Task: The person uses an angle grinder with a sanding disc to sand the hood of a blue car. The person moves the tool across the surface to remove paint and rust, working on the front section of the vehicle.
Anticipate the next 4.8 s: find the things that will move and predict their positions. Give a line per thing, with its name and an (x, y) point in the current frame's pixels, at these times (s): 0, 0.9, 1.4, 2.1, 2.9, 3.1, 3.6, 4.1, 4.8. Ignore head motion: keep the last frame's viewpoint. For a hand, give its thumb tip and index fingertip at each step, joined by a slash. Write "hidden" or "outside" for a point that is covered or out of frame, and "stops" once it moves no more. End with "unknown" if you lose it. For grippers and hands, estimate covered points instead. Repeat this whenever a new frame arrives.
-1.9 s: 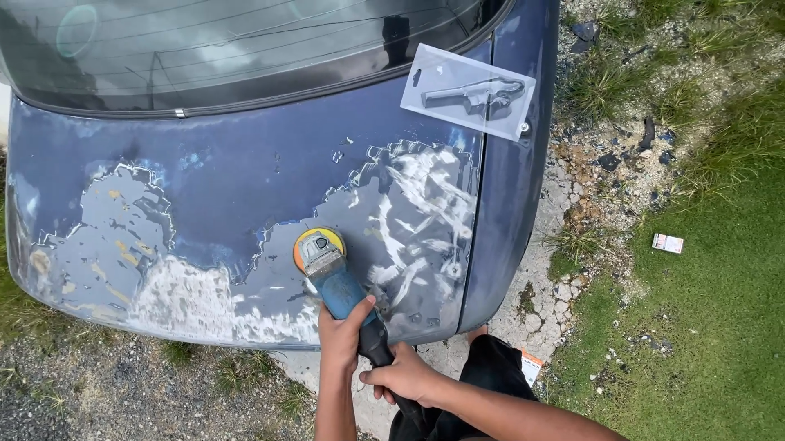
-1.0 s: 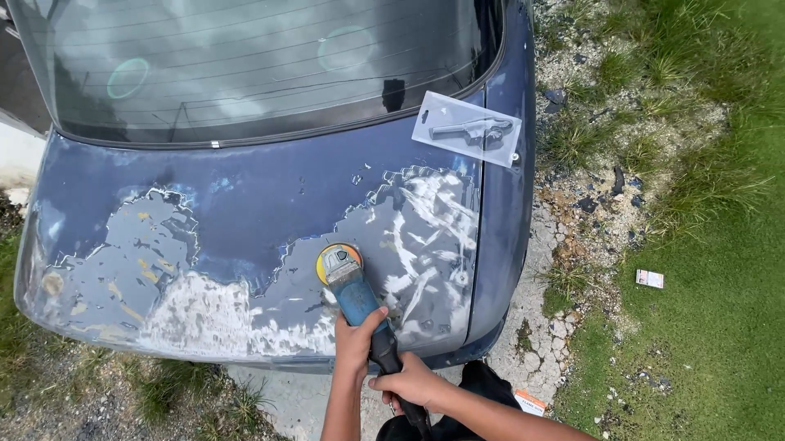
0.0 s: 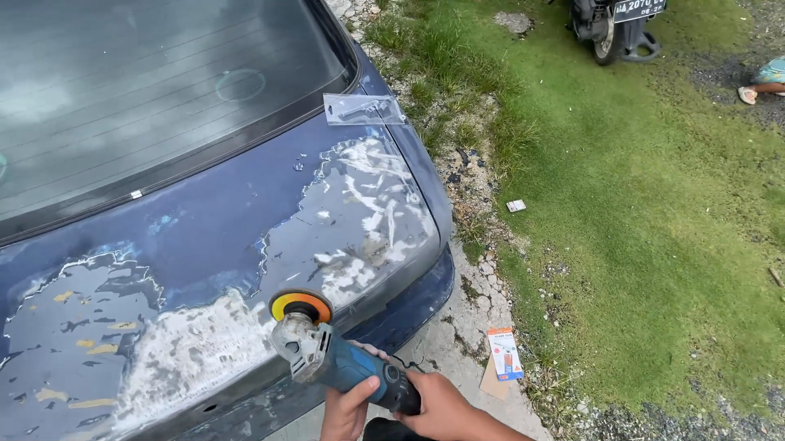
blue angle grinder with sanding disc: (340, 364) outside outside outside (256, 404) (257, 399) (324, 336) (376, 308) (404, 294)
left hand: (374, 374)/(359, 347) outside outside outside (287, 413)/(276, 404) (288, 405)/(273, 400) (345, 348)/(330, 337) (405, 312)/(385, 312) (435, 302)/(407, 302)
right hand: (395, 415)/(395, 390) outside outside outside outside outside (323, 417)/(329, 401) (398, 381)/(395, 369) (427, 371)/(432, 369)

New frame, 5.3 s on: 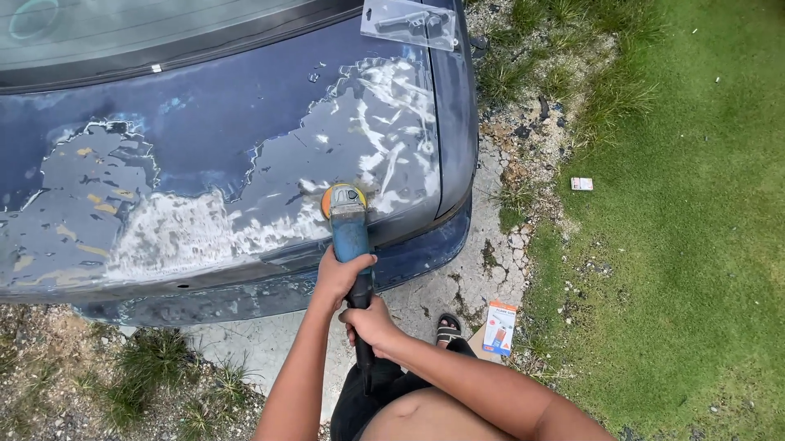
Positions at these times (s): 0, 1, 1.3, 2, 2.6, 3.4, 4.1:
blue angle grinder with sanding disc: (351, 240) (369, 232) (364, 232) (348, 237) (364, 238) (363, 240) (357, 245)
left hand: (373, 257)/(357, 247) (391, 253)/(372, 240) (386, 255)/(368, 243) (373, 258)/(353, 248) (390, 257)/(364, 247) (391, 258)/(365, 251) (388, 262)/(363, 255)
right hand: (342, 318)/(347, 314) (351, 310)/(355, 313) (349, 314)/(352, 315) (338, 321)/(343, 319) (355, 321)/(363, 323) (365, 324)/(372, 326) (364, 329)/(372, 331)

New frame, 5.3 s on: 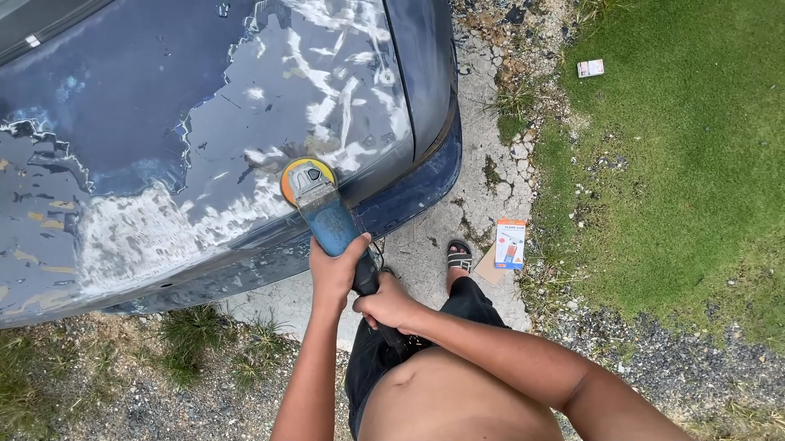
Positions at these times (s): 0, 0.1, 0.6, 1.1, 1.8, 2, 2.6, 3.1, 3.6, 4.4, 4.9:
blue angle grinder with sanding disc: (329, 223) (323, 223) (332, 218) (329, 218) (339, 228) (343, 230) (338, 233) (340, 227) (332, 227) (320, 228) (320, 227)
left hand: (367, 236)/(340, 231) (363, 235)/(337, 230) (367, 231)/(340, 225) (366, 232)/(340, 227) (375, 240)/(347, 233) (377, 242)/(349, 236) (376, 243)/(346, 238) (375, 239)/(346, 232) (370, 239)/(340, 238) (351, 244)/(327, 244) (352, 241)/(327, 239)

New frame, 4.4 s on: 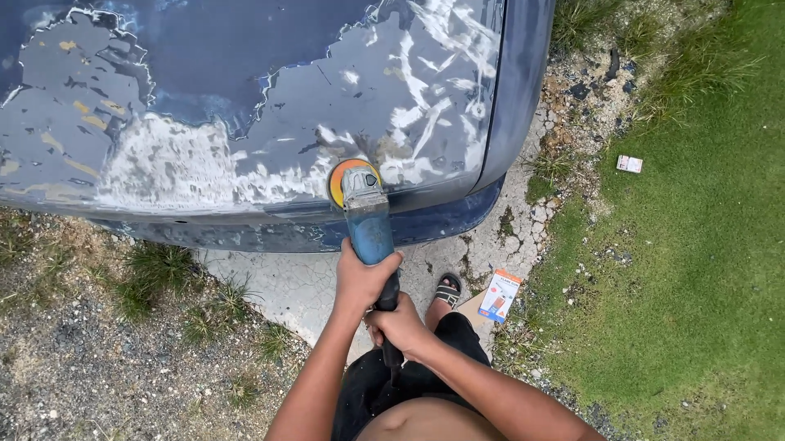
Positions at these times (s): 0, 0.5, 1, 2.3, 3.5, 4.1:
blue angle grinder with sanding disc: (369, 228) (370, 227) (368, 218) (273, 286) (35, 402) (89, 248)
left hand: (399, 255)/(368, 246) (401, 253)/(371, 241) (402, 241)/(370, 228) (309, 285)/(308, 275) (53, 418)/(57, 378) (59, 265)/(87, 238)
right hand: (369, 323)/(373, 332) (369, 322)/(377, 328) (368, 312)/(378, 317) (351, 338)/(351, 315) outside/(115, 404) (133, 290)/(161, 273)

